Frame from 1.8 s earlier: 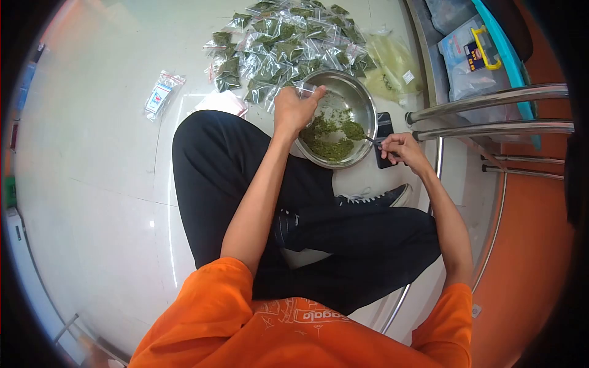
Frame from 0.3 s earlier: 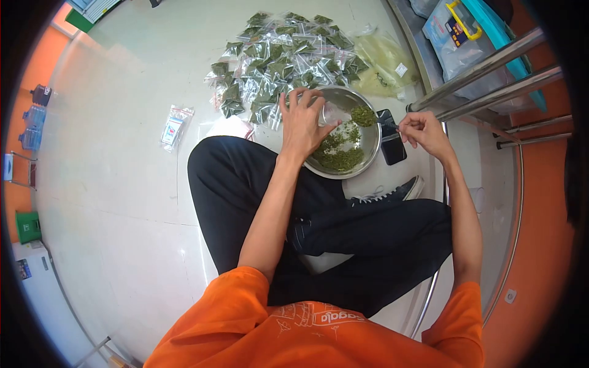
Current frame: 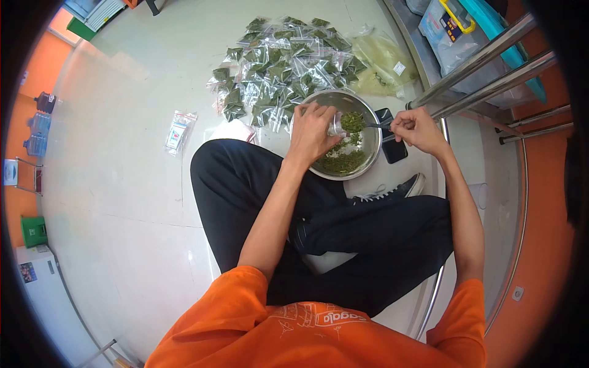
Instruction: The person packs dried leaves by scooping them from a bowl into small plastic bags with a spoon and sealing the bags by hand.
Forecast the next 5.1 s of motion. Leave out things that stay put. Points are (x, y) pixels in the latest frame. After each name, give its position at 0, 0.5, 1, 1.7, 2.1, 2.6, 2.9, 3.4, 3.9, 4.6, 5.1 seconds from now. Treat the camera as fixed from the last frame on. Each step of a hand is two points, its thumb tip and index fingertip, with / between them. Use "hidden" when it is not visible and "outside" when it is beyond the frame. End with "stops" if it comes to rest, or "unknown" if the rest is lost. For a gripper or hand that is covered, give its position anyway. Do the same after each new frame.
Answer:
metal spoon with dark handle: (368, 124) (357, 133) (347, 125) (356, 142) stops
small clear zip bag: (334, 124) (349, 131) (337, 121) (342, 123) (353, 128) (356, 114) (361, 111) (353, 129) stops
left hand: (341, 137)/(334, 116) (354, 145)/(345, 124) (354, 133)/(337, 119) (344, 116)/(343, 109) (353, 122)/(352, 115) (344, 113)/(350, 107) (323, 102)/(324, 98) (355, 126)/(345, 97) (355, 127)/(345, 97) (349, 126)/(336, 95) (346, 122)/(331, 95)
right hand: (394, 129)/(396, 134) (376, 135)/(378, 133) (377, 137)/(370, 124) (363, 123)/(364, 112) (367, 123)/(365, 119) (372, 117)/(373, 112) (380, 115)/(379, 111) (369, 122)/(369, 121) (363, 125)/(364, 126) stops

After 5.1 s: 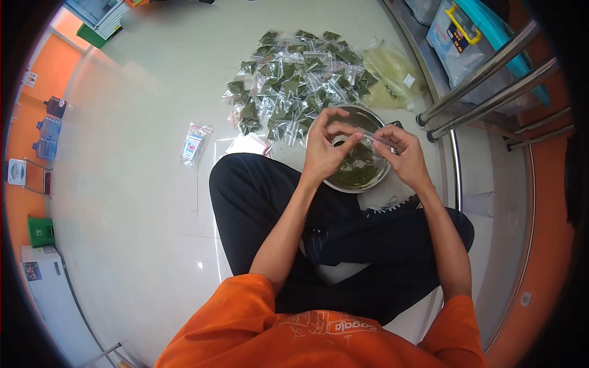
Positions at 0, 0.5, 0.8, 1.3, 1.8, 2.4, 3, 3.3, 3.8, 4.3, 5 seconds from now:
small clear zip bag: (365, 144) (363, 142) (362, 139) (301, 81) hidden hidden hidden hidden hidden hidden hidden
small clear zip bag: hidden hidden hidden hidden (236, 153) (311, 111) (390, 130) (365, 131) (369, 148) (366, 151) (366, 153)
left hand: (361, 138)/(347, 111) (365, 141)/(352, 115) (358, 140)/(346, 116) (274, 99)/(248, 87) (256, 101)/(254, 95) (292, 112)/(291, 107) (362, 139)/(361, 139) (361, 137)/(367, 138) (369, 145)/(366, 148) (366, 140)/(362, 152) (367, 169)/(356, 171)
right hand: (376, 143)/(376, 141) (374, 142)/(375, 141) (374, 143)/(373, 141) (339, 56)/(339, 56) (228, 149)/(223, 141) (317, 100)/(316, 98) (388, 130)/(393, 116) (368, 151)/(371, 140) (376, 146)/(374, 142) (374, 142)/(376, 142) (369, 158)/(367, 149)

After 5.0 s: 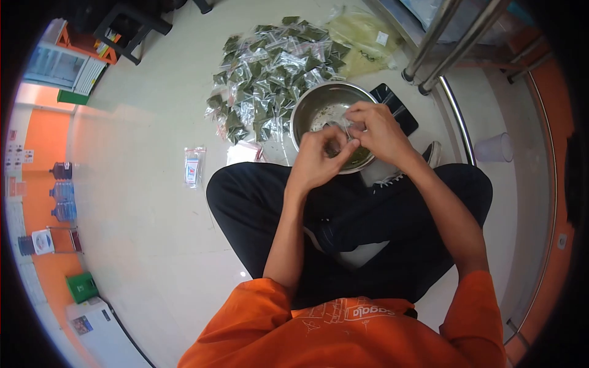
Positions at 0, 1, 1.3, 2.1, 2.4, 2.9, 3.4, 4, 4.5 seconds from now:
metal spoon with dark handle: hidden (347, 131) (339, 121) (367, 144) (352, 122) (360, 132) (346, 155) (347, 131) (368, 125)
stainless steel bowl: (336, 127) (339, 127) (343, 126) (338, 122) (338, 123) (338, 123) (324, 123) (323, 123) (338, 126)
small clear zip bag: (347, 130) (297, 117) (301, 115) (303, 110) (305, 109) (305, 108) (291, 106) (280, 114) (287, 113)
left hand: (353, 147)/(342, 152) (314, 111)/(302, 123) (314, 110)/(307, 122) (318, 105)/(307, 119) (318, 105)/(309, 115) (318, 106)/(309, 112) (298, 101)/(290, 109) (291, 101)/(291, 126) (299, 104)/(299, 125)
right hand: (353, 134)/(348, 125) (368, 134)/(362, 129) (361, 125)/(356, 117) (403, 140)/(384, 135) (384, 125)/(366, 118) (391, 129)/(376, 123) (367, 160)/(357, 151) (368, 132)/(359, 130) (390, 126)/(391, 130)

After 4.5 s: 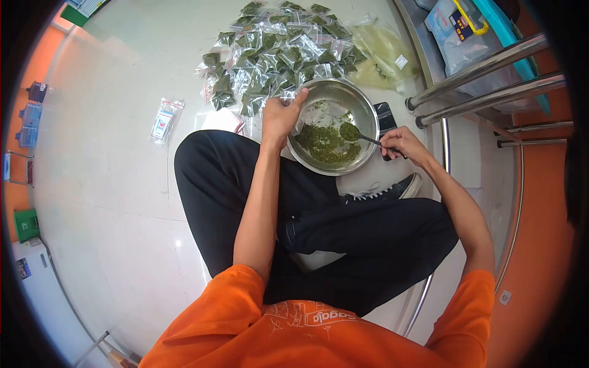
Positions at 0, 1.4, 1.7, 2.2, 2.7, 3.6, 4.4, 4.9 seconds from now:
metal spoon with dark handle: (363, 137) (368, 126) (359, 127) (353, 123) (360, 122) hidden hidden hidden
small clear zip bag: (288, 97) (339, 121) (344, 123) (340, 120) (320, 107) (353, 117) (356, 132) (350, 133)
left hand: (305, 91)/(295, 112) (335, 134)/(338, 111) (349, 137)/(344, 110) (356, 132)/(341, 114) (344, 110)/(321, 102) (364, 119)/(358, 100) (358, 125)/(356, 121) (357, 128)/(359, 126)
right hand: (382, 145)/(382, 149) (394, 129)/(391, 131) (384, 133)/(382, 130) (384, 137)/(374, 124) (383, 132)/(380, 127) (364, 131)/(366, 121) (371, 128)/(371, 126) (365, 132)/(366, 131)

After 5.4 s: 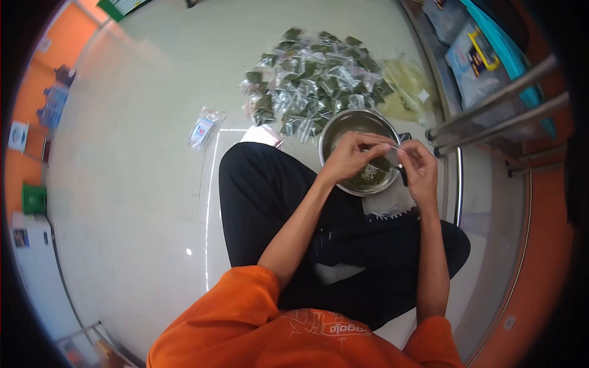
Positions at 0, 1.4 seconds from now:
left hand: (389, 148)/(391, 148) (379, 140)/(377, 139)

